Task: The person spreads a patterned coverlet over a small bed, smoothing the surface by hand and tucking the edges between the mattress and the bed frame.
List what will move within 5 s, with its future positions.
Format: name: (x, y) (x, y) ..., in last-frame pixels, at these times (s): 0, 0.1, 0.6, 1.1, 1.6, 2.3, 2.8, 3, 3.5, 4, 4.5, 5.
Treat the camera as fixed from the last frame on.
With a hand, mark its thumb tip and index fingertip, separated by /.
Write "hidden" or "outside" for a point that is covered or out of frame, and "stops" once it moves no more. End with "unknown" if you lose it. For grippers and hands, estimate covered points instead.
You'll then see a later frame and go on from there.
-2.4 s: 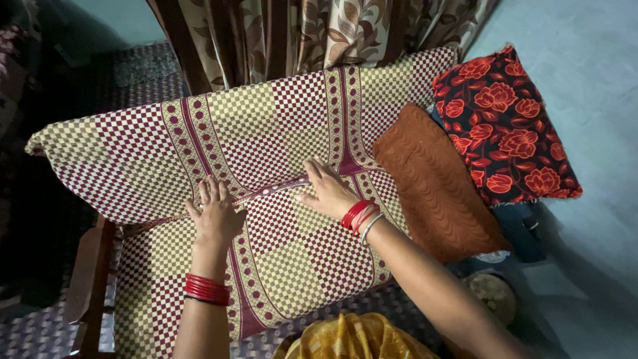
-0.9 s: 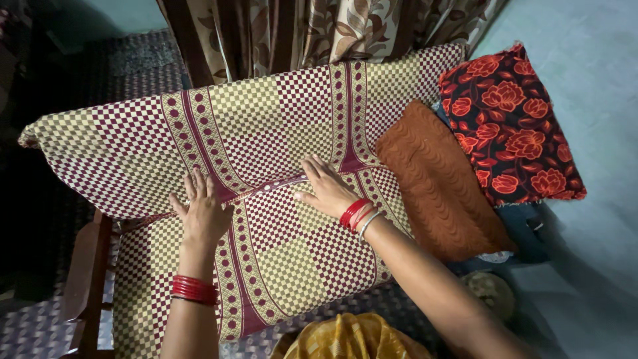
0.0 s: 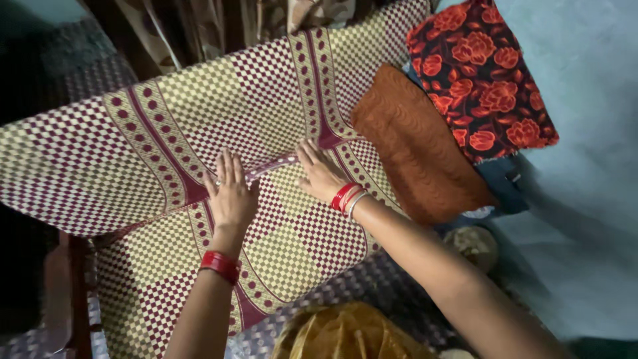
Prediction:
rust-brown cushion: (417, 148) (417, 148) (417, 148) (417, 148) (420, 148) (398, 175) (321, 283) (294, 331) outside outside stops
left hand: (257, 177)/(235, 153) (278, 178)/(257, 153) (337, 182)/(330, 151) (370, 155)/(365, 130) (393, 158)/(394, 132) (366, 226)/(356, 223) (279, 328)/(296, 318) outside outside outside (247, 235)/(209, 216) (363, 156)/(339, 130)
right hand: (295, 180)/(299, 143) (316, 179)/(321, 141) (406, 169)/(420, 142) (439, 163)/(455, 138) (436, 157)/(462, 141) (399, 181)/(412, 183) (333, 258)/(344, 264) (292, 300)/(286, 298) outside (238, 338)/(219, 321) (296, 226)/(282, 200) (387, 153)/(388, 122)

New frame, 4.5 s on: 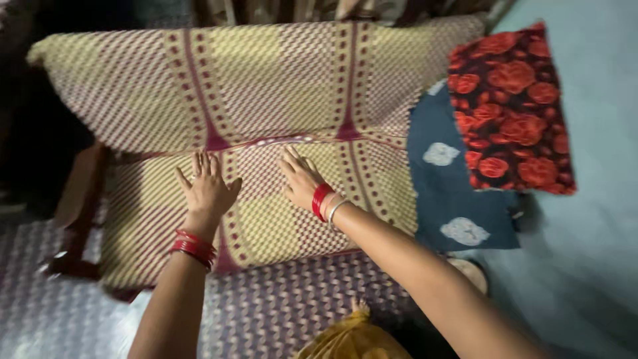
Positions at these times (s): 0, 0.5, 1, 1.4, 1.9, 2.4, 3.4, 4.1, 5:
red and black floral pillow: (510, 112) (510, 112) (503, 94) (516, 92) (530, 93) (462, 115) (420, 130) (313, 228) outside
left hand: (239, 181)/(211, 154) (366, 141)/(351, 110) (442, 143)/(429, 112) (470, 144)/(444, 139) (491, 134)/(478, 137) (424, 126)/(423, 126) (402, 143)/(402, 142) (283, 220)/(275, 232) outside
right hand: (285, 186)/(278, 159) (393, 147)/(403, 116) (491, 142)/(522, 133) (499, 152)/(530, 141) (516, 159)/(533, 148) (489, 158)/(515, 152) (441, 141)/(448, 137) (354, 202)/(354, 203) outside

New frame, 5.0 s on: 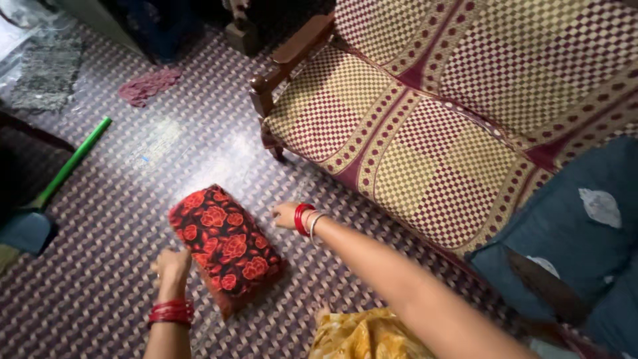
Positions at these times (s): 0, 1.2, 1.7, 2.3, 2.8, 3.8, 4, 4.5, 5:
blue pillow with open-ended cover: (568, 229) (568, 229) (547, 224) (561, 223) (538, 202) (399, 135) (402, 139) (251, 164) (19, 262)
left hand: (191, 248)/(172, 254) (474, 239)/(478, 218) (470, 250)/(457, 221) (455, 223)/(453, 215) (483, 133)/(472, 135) (330, 91)/(336, 94) (342, 81)/(348, 84) (160, 140)/(170, 135) (64, 269)/(66, 261)
right hand: (274, 222)/(272, 215) (510, 252)/(533, 248) (526, 278)/(549, 288) (554, 279)/(551, 273) (630, 206)/(624, 202) (460, 136)/(440, 144) (467, 162)/(438, 153) (355, 165)/(338, 145) (226, 194)/(210, 171)

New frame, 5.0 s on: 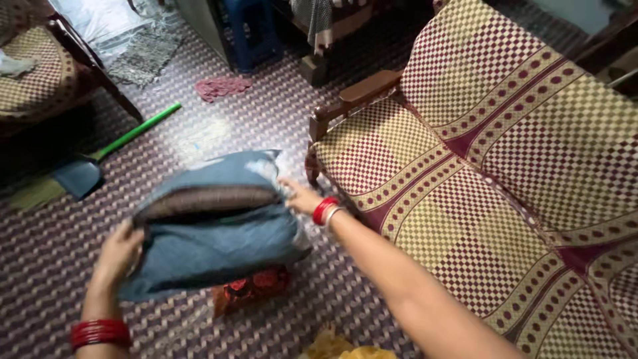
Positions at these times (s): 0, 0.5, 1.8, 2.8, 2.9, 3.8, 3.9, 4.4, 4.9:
blue pillow with open-ended cover: (214, 224) (432, 167) (432, 167) (432, 167) (432, 167) (432, 167) (432, 167) hidden hidden
blue pillow with white motifs: outside outside outside outside outside (497, 242) (455, 234) (271, 186) (249, 186)
left hand: (147, 229)/(147, 223) (217, 205)/(210, 183) (565, 249)/(580, 222) (614, 297)/(604, 272) (601, 290)/(589, 268) (450, 210)/(451, 225) (414, 198)/(412, 209) (210, 167)/(198, 161) (224, 206)/(225, 191)
right hand: (288, 203)/(280, 179) (299, 203)/(287, 193) (589, 289)/(627, 285) outside outside (587, 252)/(594, 250) (550, 228)/(550, 226) (340, 152)/(342, 145) (320, 215)/(332, 202)

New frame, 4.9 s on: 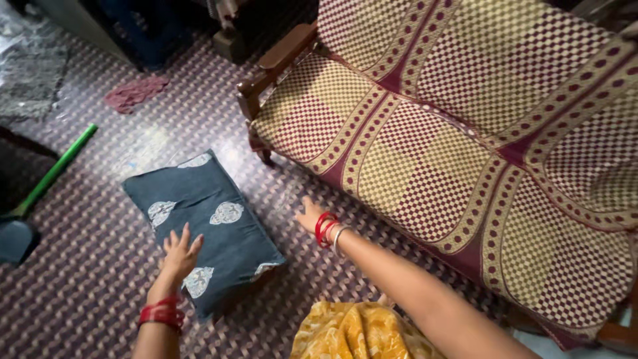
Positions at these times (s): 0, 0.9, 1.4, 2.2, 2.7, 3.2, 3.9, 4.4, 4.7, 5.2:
left hand: (200, 240)/(195, 223) (390, 161)/(389, 131) (447, 192)/(449, 166) (521, 232)/(516, 213) (516, 237)/(516, 223) (516, 241)/(520, 227) (519, 254)/(523, 242) (524, 277)/(527, 266) (532, 279)/(534, 271) (519, 287)/(520, 279)
right hand: (298, 216)/(307, 199) (407, 189)/(418, 170) (481, 230)/(495, 217) (550, 294)/(576, 300) (585, 312)/(611, 325) (593, 317)/(593, 319) (592, 320)/(584, 322) (584, 326)/(592, 333) (596, 342)/(594, 343) (586, 329)/(586, 332)

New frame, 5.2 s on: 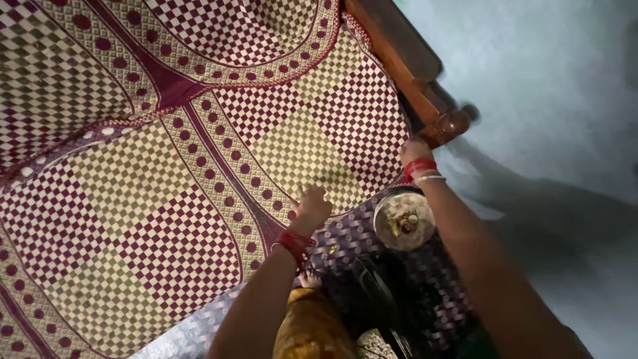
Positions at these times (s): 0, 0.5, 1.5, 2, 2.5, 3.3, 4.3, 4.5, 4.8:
checkered maroon and cream seat cover: (130, 229) (144, 219) outside outside outside outside outside outside outside
left hand: (328, 206)/(324, 190) (330, 217)/(312, 184) (213, 350)/(187, 308) outside outside outside unknown
right hand: (402, 147)/(405, 148) (410, 169)/(388, 173) (194, 231)/(205, 195) outside outside outside unknown

